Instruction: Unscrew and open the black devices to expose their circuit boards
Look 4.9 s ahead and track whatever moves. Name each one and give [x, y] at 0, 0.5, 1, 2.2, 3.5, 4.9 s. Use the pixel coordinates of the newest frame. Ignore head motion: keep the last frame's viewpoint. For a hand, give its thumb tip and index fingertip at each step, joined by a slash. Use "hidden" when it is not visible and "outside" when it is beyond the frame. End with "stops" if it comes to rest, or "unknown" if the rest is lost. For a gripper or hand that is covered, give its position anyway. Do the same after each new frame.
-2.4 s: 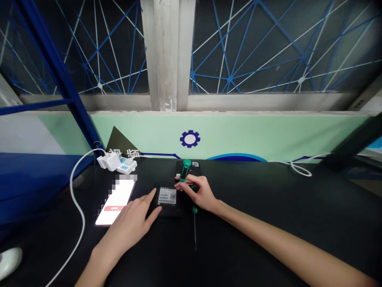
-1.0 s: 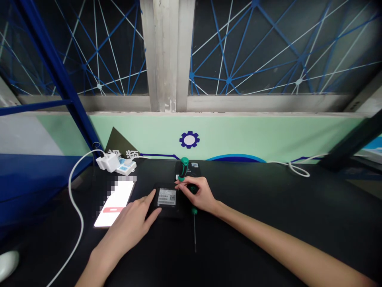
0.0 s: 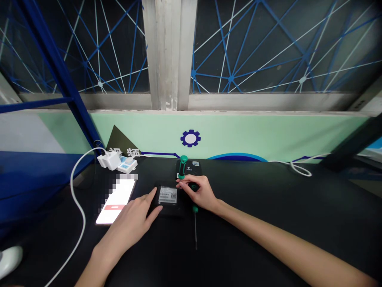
green and black screwdriver: [181, 176] [182, 176] [181, 176] [193, 169] [209, 192] [203, 211]
left hand: [160, 204]/[158, 187] [160, 205]/[157, 187] [160, 205]/[157, 187] [160, 205]/[158, 187] [158, 195]/[152, 181] [157, 195]/[154, 187]
right hand: [180, 183]/[178, 187] [178, 184]/[180, 185] [180, 183]/[179, 187] [188, 175]/[188, 163] [196, 175]/[203, 178] [178, 213]/[178, 183]

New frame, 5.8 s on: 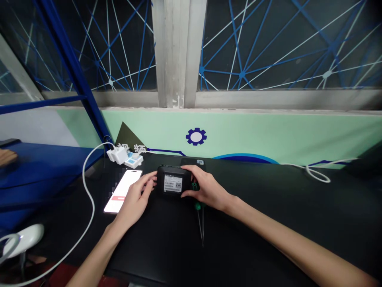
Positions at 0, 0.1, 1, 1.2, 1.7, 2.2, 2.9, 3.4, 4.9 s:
black set-top box: [173, 182] [173, 182] [168, 193] [168, 194] [166, 194] [164, 191] [164, 196] [162, 185] [164, 166]
left hand: [154, 180]/[158, 173] [153, 179]/[158, 173] [154, 182]/[159, 181] [158, 187]/[162, 177] [161, 191]/[156, 182] [159, 191]/[153, 181] [157, 204]/[173, 189] [173, 193]/[168, 177] [173, 172]/[174, 162]
right hand: [182, 196]/[180, 169] [183, 193]/[180, 171] [181, 215]/[177, 205] [182, 213]/[177, 206] [182, 201]/[182, 198] [186, 189]/[186, 191] [188, 184]/[189, 186] [191, 180]/[192, 182] [192, 190]/[201, 189]

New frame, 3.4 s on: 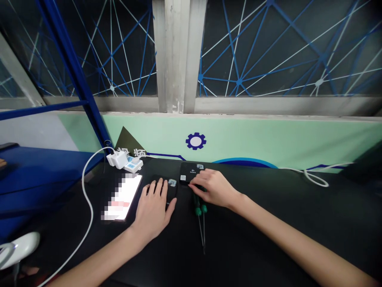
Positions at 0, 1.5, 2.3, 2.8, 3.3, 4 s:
black set-top box: [162, 190] [164, 170] stops
black set-top box: [192, 172] [192, 172] [192, 173] [188, 181] [187, 185] [188, 193]
green and black screwdriver: [204, 209] [207, 215] [221, 209] stops
green and black screwdriver: [198, 210] [200, 214] [215, 209] [217, 210] [218, 210] [215, 208]
left hand: [174, 198]/[168, 182] [174, 176]/[175, 166] [180, 187]/[190, 178] [181, 187]/[185, 189] [184, 190]/[188, 181] [184, 198]/[186, 179]
right hand: [191, 184]/[193, 187] [193, 195]/[202, 194] [206, 195]/[214, 192] [209, 198]/[215, 194] [209, 198]/[219, 202] [208, 194]/[215, 190]

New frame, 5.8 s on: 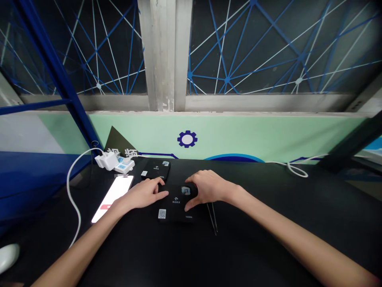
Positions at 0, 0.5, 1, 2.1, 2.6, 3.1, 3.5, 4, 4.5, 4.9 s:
black set-top box: [176, 203] [177, 203] [180, 196] [179, 185] [182, 188] [177, 198] stops
green and black screwdriver: [207, 204] [207, 204] [207, 204] [207, 204] [207, 204] [207, 204] [207, 204] [207, 204] [200, 197] [198, 194]
left hand: [169, 192]/[165, 188] [159, 179]/[163, 182] [155, 181]/[161, 172] [157, 175]/[159, 175] [155, 178]/[158, 170] [157, 179]/[158, 171] [161, 180]/[159, 170] [167, 190]/[167, 174] [168, 190]/[168, 174] [172, 203]/[170, 182]
right hand: [185, 211]/[187, 186] [185, 212]/[193, 192] [188, 199]/[193, 180] [191, 175]/[194, 172] [199, 190]/[200, 184] [196, 219]/[194, 211] [195, 185]/[198, 183] [207, 209]/[197, 183] [201, 200]/[195, 179] [198, 199]/[193, 177]

